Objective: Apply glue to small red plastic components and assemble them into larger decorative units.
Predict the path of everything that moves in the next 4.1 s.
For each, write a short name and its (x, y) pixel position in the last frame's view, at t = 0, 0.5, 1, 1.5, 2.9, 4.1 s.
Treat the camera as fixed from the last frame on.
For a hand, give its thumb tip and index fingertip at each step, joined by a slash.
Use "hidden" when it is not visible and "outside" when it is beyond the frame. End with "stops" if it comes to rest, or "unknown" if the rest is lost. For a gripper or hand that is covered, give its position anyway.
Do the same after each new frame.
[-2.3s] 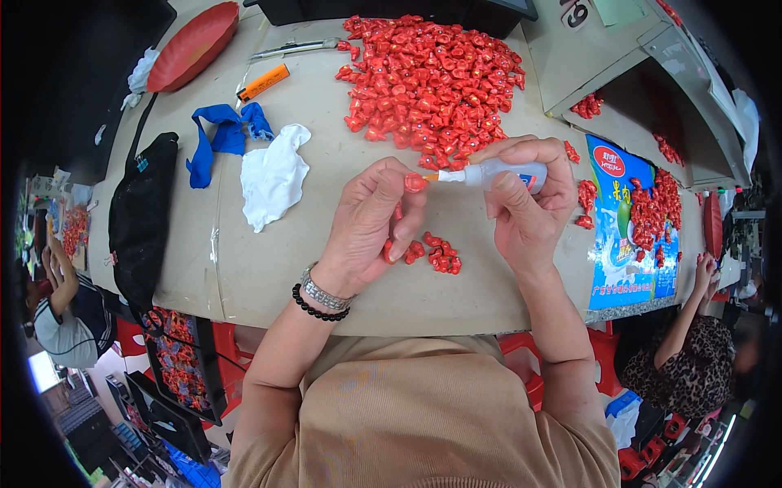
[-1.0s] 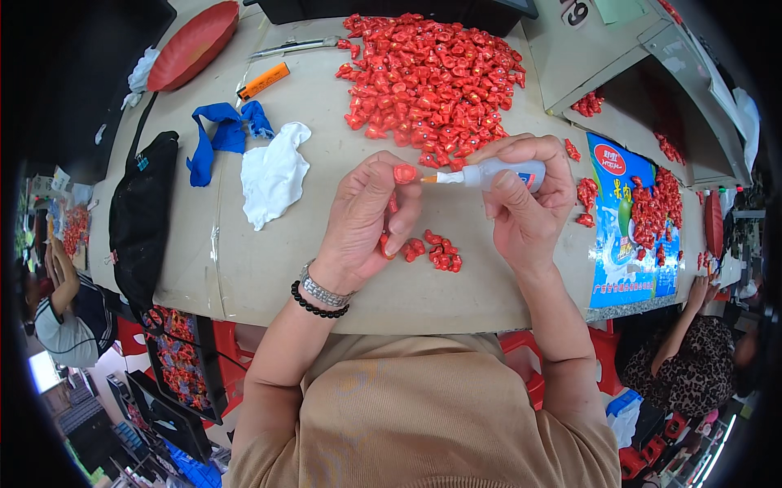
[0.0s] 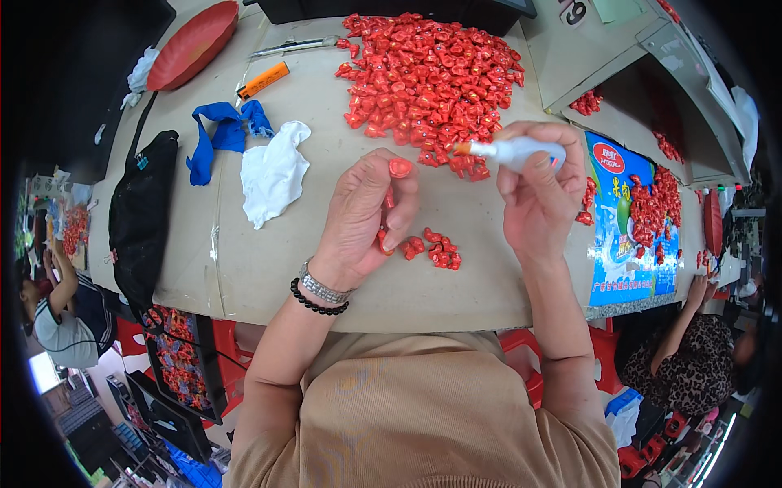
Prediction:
white glue bottle with orange tip: (519, 154) (560, 115) (528, 169) (459, 231) (522, 218) (469, 172)
small red plastic piece: (400, 167) (379, 151) (383, 157) (371, 148) (367, 143) (376, 148)
small red plastic piece: hidden hidden hidden hidden (482, 215) (411, 172)
handful of red plastic pieces: (386, 220) (374, 208) (376, 208) (367, 200) (363, 199) (371, 209)
left hand: (364, 154)/(401, 178) (343, 135)/(391, 161) (347, 143)/(391, 169) (334, 139)/(380, 155) (331, 138)/(377, 151) (335, 142)/(386, 150)
right hand: (526, 154)/(538, 132) (546, 126)/(556, 95) (491, 180)/(508, 160) (447, 250)/(451, 228) (486, 221)/(490, 210) (417, 181)/(422, 166)

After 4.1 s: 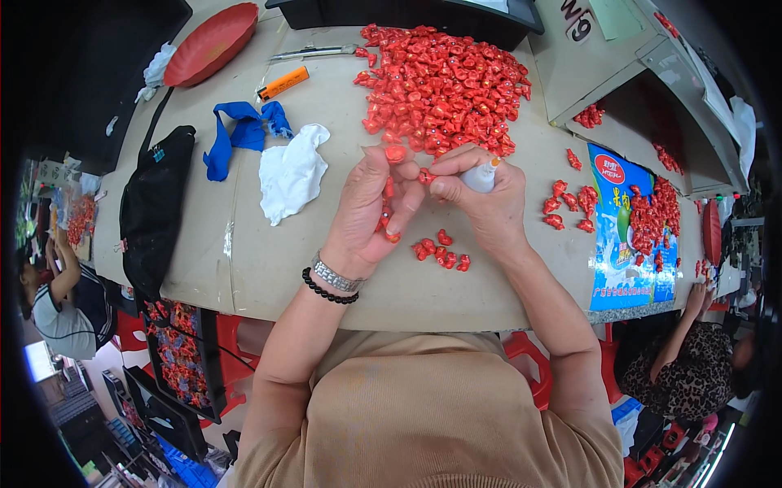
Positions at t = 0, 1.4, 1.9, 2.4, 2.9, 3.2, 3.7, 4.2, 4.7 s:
white glue bottle with orange tip: (480, 178) (493, 202) (492, 208) (485, 187) (478, 184) (478, 182) (477, 180) (478, 173) (474, 172)
small red plastic piece: (395, 152) (429, 173) (430, 176) (426, 175) (423, 177) (424, 175) stops
small red plastic piece: (426, 177) (442, 179) (441, 181) (439, 180) (436, 181) (435, 179) stops
handful of red plastic pieces: (387, 210) (392, 190) stops
left hand: (356, 145)/(403, 156) (426, 177)/(420, 170) (425, 178)/(423, 173) (421, 177)/(418, 178) (420, 178)/(415, 178) (420, 176)/(415, 179) (418, 173)/(416, 179) (419, 174)/(422, 173) (419, 173)/(415, 177)
right hand: (432, 185)/(437, 172) (447, 189)/(460, 176) (445, 192)/(457, 181) (436, 192)/(451, 180) (433, 193)/(444, 182) (434, 189)/(444, 182) (434, 186)/(442, 179) (439, 178)/(446, 173) (439, 179)/(443, 176)

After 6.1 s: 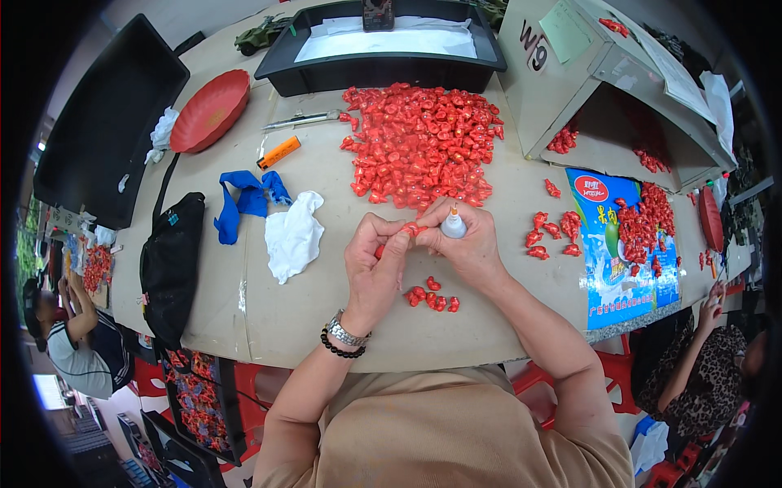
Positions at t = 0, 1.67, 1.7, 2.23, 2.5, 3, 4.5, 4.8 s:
handful of red plastic pieces: (380, 253) hidden hidden hidden hidden hidden (388, 289) (388, 288)
right hand: (416, 235)/(422, 232) (426, 225)/(426, 214) (426, 226)/(426, 214) (423, 235)/(429, 228) (422, 240)/(427, 234) (423, 236)/(426, 225) stops

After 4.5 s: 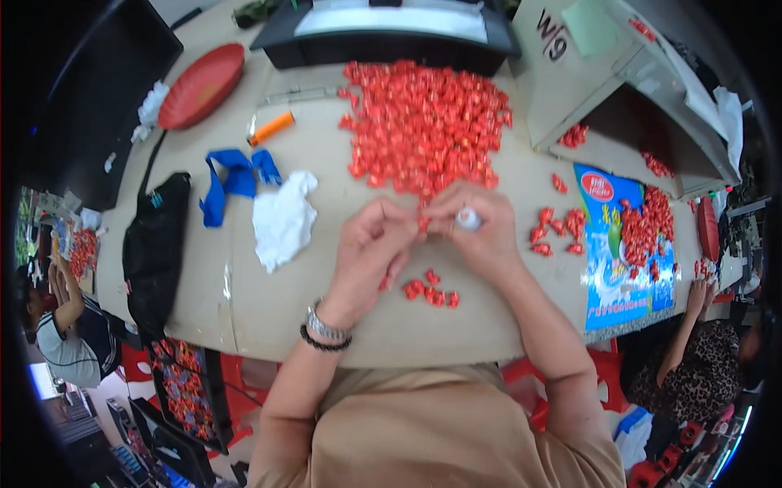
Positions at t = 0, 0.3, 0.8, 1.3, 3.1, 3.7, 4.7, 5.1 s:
white glue bottle with orange tip: (468, 220) (464, 222) (462, 224) (461, 224) (460, 226) (464, 223) (613, 220) (592, 189)
handful of red plastic pieces: (386, 282) (386, 280) (387, 280) (387, 279) (386, 281) (387, 281) (381, 272) (377, 265)
left hand: (412, 224)/(412, 223) (412, 226)/(412, 225) (412, 226)/(412, 227) (413, 223)/(408, 224) (412, 228)/(403, 231) (413, 224)/(410, 225) (379, 198)/(410, 202) (376, 195)/(401, 190)
right hand: (430, 221)/(431, 212) (426, 228)/(429, 217) (425, 229)/(431, 217) (423, 226)/(427, 219) (423, 230)/(427, 223) (429, 228)/(431, 219) (595, 220)/(597, 216) (562, 188)/(564, 168)

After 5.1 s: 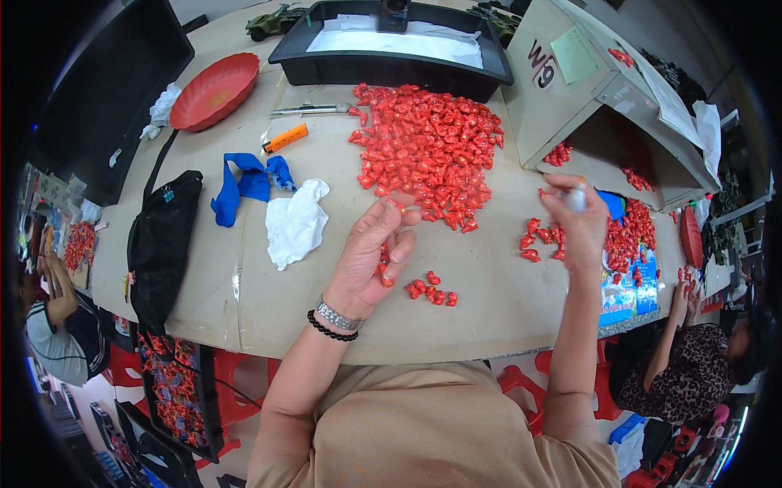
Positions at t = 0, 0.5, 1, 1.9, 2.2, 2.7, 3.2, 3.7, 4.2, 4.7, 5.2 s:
white glue bottle with orange tip: (574, 199) (464, 183) (474, 206) (457, 215) (458, 216) stops
left hand: (387, 202)/(408, 199) (388, 204)/(402, 202) (376, 205)/(395, 211) (371, 206)/(399, 209) (373, 207)/(399, 211) (375, 208)/(399, 209) (377, 207)/(399, 208) (378, 209)/(394, 206) (386, 217)/(387, 200) (386, 217)/(385, 199) (365, 203)/(395, 211)
right hand: (547, 199)/(550, 182) (452, 198)/(459, 171) (469, 215)/(477, 197) (461, 223)/(459, 205) (461, 224)/(458, 205) (468, 223)/(459, 206) (467, 222)/(461, 206) stops

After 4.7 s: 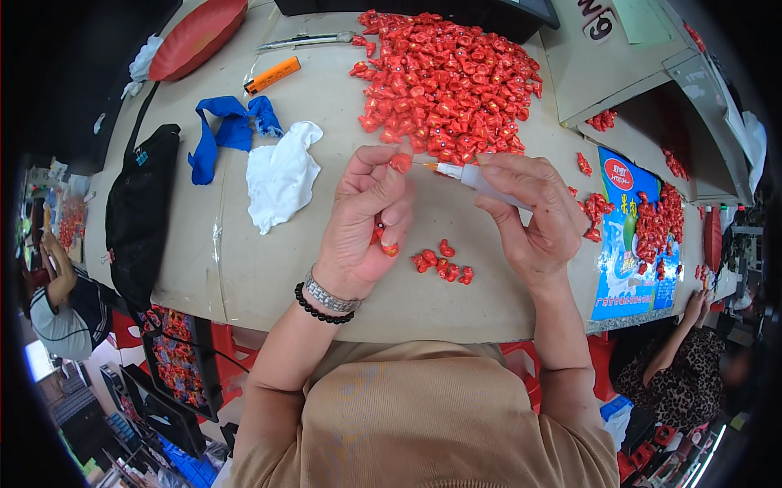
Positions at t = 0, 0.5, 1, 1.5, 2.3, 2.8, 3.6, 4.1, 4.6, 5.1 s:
small red plastic piece: (400, 162) (401, 164) (396, 169) (391, 170) (404, 180) (398, 177) (392, 165) stops
handful of red plastic pieces: (380, 233) (385, 237) (392, 237) stops
left hand: (390, 173)/(391, 149) (364, 154)/(404, 165) (359, 147)/(405, 180) (352, 145)/(400, 182) (365, 152)/(409, 192) (359, 149)/(404, 185) (348, 150)/(404, 170) unknown
right hand: (492, 191)/(495, 173) (490, 191)/(500, 168) (486, 191)/(496, 170) (483, 193)/(490, 170) (480, 196)/(491, 174) (483, 194)/(493, 172) (483, 193)/(494, 172) (478, 196)/(491, 174) (472, 203)/(489, 176) (492, 190)/(508, 159)

